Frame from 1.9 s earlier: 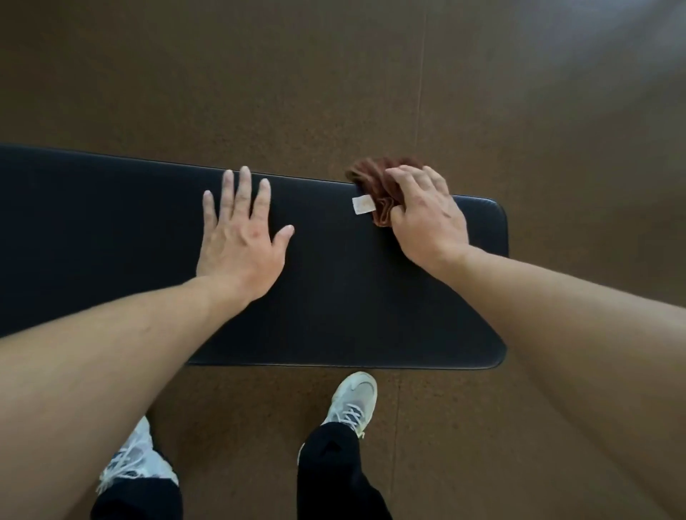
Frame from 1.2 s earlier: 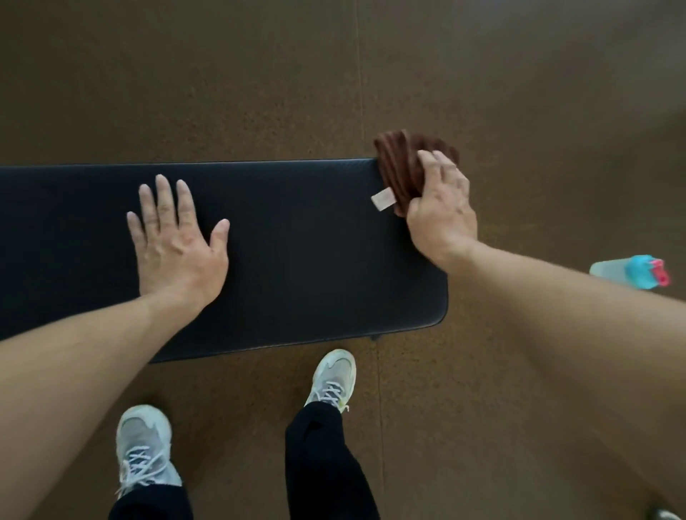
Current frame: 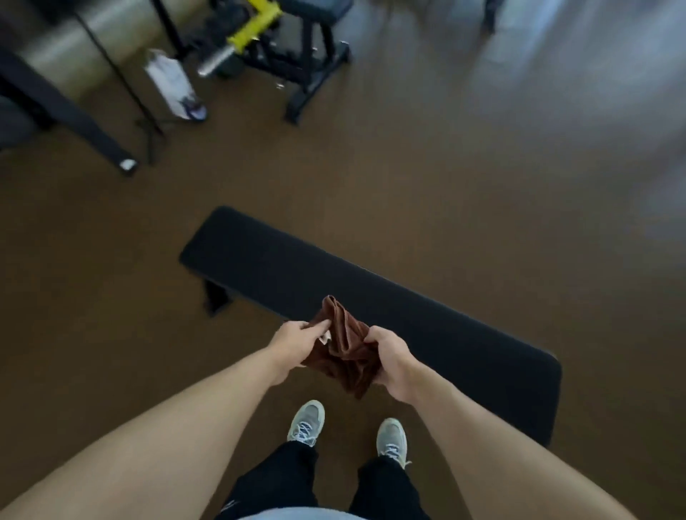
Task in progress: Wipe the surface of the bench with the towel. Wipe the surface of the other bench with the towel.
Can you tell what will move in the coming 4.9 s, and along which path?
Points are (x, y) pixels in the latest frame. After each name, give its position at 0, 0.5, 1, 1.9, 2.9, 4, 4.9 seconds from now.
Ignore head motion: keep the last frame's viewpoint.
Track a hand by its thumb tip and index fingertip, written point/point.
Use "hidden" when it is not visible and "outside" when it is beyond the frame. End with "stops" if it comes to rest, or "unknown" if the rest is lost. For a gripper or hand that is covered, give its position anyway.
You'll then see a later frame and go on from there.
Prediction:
brown towel: (345, 347) (231, 488) outside outside outside outside outside
left hand: (330, 319)/(327, 334) (174, 489)/(171, 491) outside outside outside outside outside
right hand: (367, 342)/(350, 343) (202, 469)/(216, 476) outside outside outside outside outside

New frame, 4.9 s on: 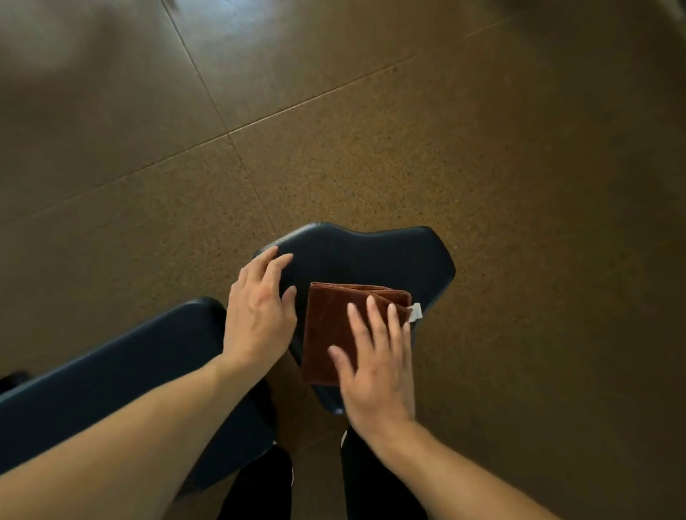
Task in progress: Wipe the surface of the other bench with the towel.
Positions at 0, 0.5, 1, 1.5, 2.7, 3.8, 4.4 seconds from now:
brown towel: (352, 330) (324, 243) (369, 342) (310, 267) (321, 226) (350, 241) (409, 268)
left hand: (292, 286)/(283, 251) (257, 235)/(271, 232) (261, 238)/(271, 235) (249, 238)/(265, 238) (268, 211)/(276, 221) (287, 211)/(280, 203) (320, 282)/(275, 227)
right hand: (336, 342)/(355, 303) (290, 244)/(307, 209) (357, 373)/(356, 329) (281, 304)/(282, 262) (290, 212)/(296, 221) (334, 270)/(323, 241) (386, 277)/(399, 245)

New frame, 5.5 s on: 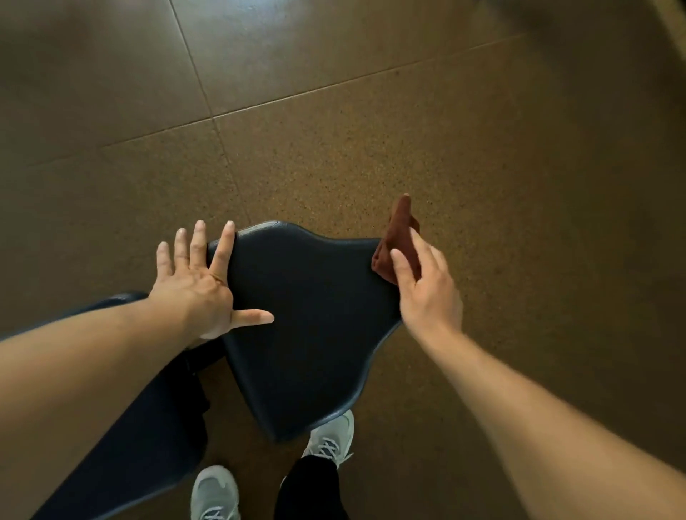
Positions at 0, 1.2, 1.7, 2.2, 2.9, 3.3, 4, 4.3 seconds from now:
brown towel: (398, 247) (51, 451) (57, 350) (38, 333) outside outside outside outside
left hand: (279, 307)/(220, 214) outside outside outside outside outside outside outside
right hand: (401, 248)/(410, 229) outside/(40, 433) outside/(37, 317) outside/(17, 306) outside outside outside outside/(16, 448)

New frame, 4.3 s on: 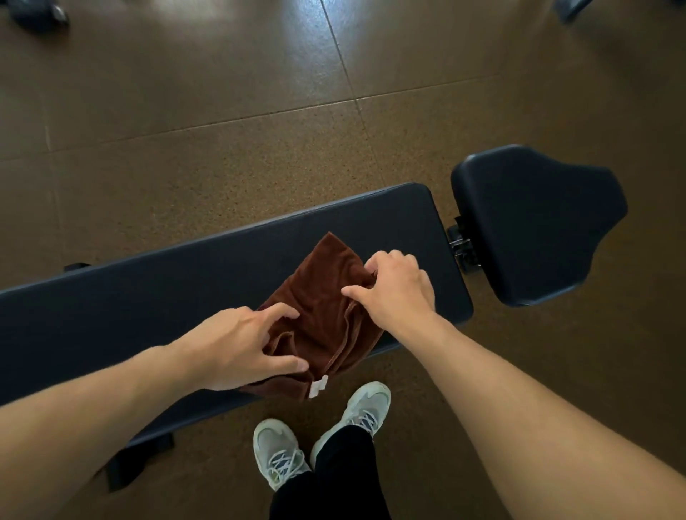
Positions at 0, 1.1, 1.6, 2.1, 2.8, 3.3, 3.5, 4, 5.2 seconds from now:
brown towel: (319, 316) (345, 289) (375, 214) (296, 268) (253, 237) (242, 281) (249, 294) (252, 339) (330, 287)
left hand: (312, 362)/(306, 315) (305, 313)/(314, 274) (342, 237)/(346, 197) (258, 297)/(256, 259) (157, 231)/(162, 232) (186, 241)/(183, 236) (196, 243)/(184, 237) (221, 270)/(185, 240) (204, 272)/(180, 233)
right hand: (343, 286)/(365, 274) (313, 323)/(329, 278) (352, 241)/(359, 200) (278, 298)/(278, 255) (236, 265)/(273, 242) (206, 300)/(235, 264) (226, 315)/(238, 268) (230, 372)/(234, 325) (297, 291)/(329, 265)

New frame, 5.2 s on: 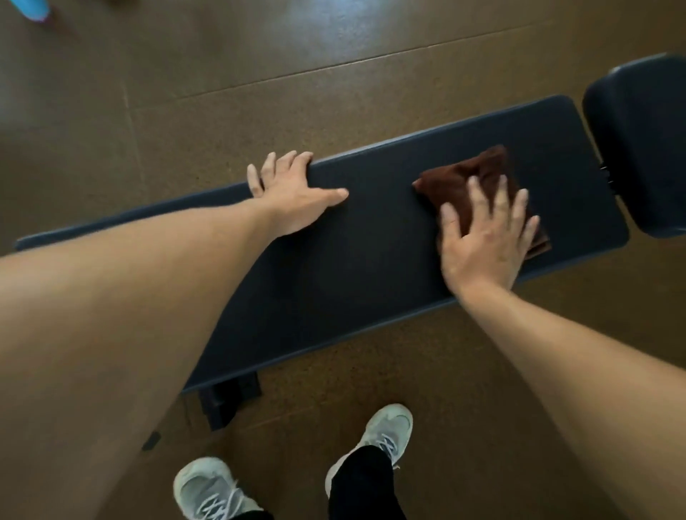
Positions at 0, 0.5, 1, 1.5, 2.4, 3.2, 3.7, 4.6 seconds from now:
brown towel: (480, 204) (221, 305) (123, 305) (271, 188) (50, 385) (56, 393) (45, 338) (288, 272)
left hand: (342, 190)/(309, 154) (100, 235)/(99, 201) (82, 215)/(112, 209) (97, 217)/(117, 215) outside outside outside (97, 310)/(83, 275)
right hand: (446, 207)/(472, 183) (215, 329)/(207, 288) (98, 341)/(101, 298) (233, 196)/(263, 171) (17, 431)/(20, 394) (48, 432)/(49, 405) (25, 373)/(25, 347) (279, 306)/(289, 271)

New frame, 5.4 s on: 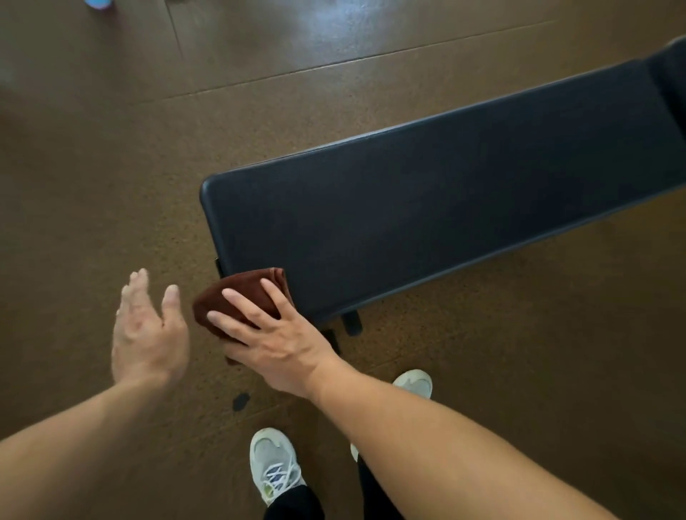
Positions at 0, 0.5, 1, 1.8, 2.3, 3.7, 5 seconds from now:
brown towel: (244, 309) (425, 194) (605, 148) (237, 251) (388, 233) (562, 206) (555, 220)
left hand: (169, 286)/(137, 268) (366, 222)/(343, 187) (423, 223)/(376, 184) (148, 269)/(112, 254) (334, 208)/(318, 182) (389, 307)/(367, 268) (501, 307)/(476, 286)
right hand: (255, 352)/(227, 340) (422, 224)/(419, 193) (581, 143)/(601, 121) (221, 294)/(206, 267) (394, 268)/(368, 233) (536, 214)/(561, 193) (580, 241)/(542, 233)

